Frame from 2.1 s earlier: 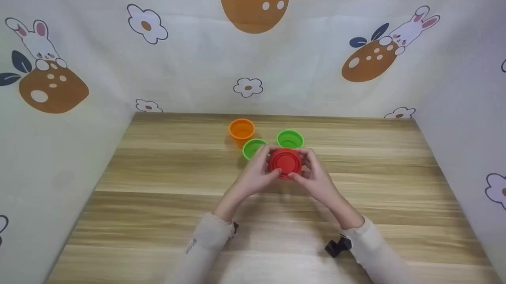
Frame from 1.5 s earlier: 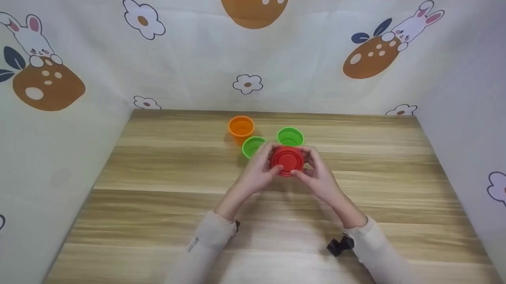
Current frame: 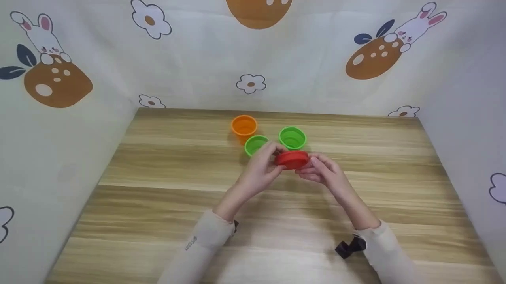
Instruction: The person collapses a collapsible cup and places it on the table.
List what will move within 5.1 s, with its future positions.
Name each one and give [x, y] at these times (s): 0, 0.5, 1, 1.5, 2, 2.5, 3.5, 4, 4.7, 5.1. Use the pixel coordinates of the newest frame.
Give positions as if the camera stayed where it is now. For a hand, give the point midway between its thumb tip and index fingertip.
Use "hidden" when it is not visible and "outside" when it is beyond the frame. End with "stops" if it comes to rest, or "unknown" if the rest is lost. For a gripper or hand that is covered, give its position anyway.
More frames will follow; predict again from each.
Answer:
red collapsible cup: [292, 160] [294, 162] [304, 150] [327, 147] [339, 147] [336, 150] [335, 155] stops
left hand: [283, 161] [284, 163] [288, 154] [311, 151] [325, 153] [327, 155] [334, 164] [302, 143] [253, 132] [244, 135]
right hand: [302, 160] [303, 164] [316, 154] [338, 147] [350, 147] [349, 151] [349, 152] [351, 142] [323, 134] [313, 136]

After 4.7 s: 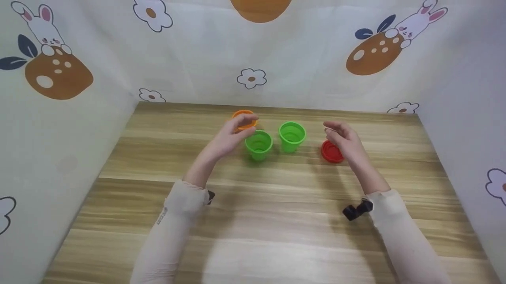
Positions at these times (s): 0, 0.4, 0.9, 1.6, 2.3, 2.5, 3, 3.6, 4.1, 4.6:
green collapsible cup: [292, 136] [292, 136] [292, 136] [290, 135] [293, 135] [296, 135] [298, 138] [296, 142] [294, 147] [292, 151]
left hand: [254, 125] [244, 129] [242, 135] [242, 137] [248, 136] [252, 135] [262, 137] [276, 142] [281, 150] [280, 152]
right hand: [323, 129] [313, 131] [300, 138] [296, 137] [298, 136] [300, 137] [303, 140] [301, 144] [299, 148] [296, 150]

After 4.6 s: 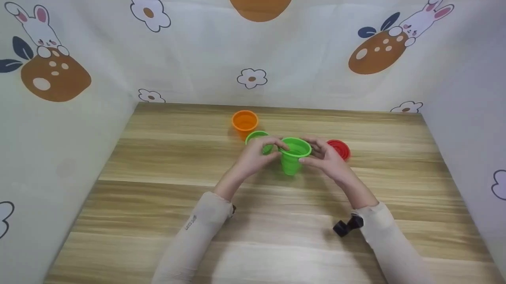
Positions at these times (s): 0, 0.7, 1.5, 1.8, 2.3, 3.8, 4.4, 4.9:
green collapsible cup: [293, 155] [290, 156] [292, 163] [293, 165] [293, 167] [295, 168] [291, 158] [294, 161]

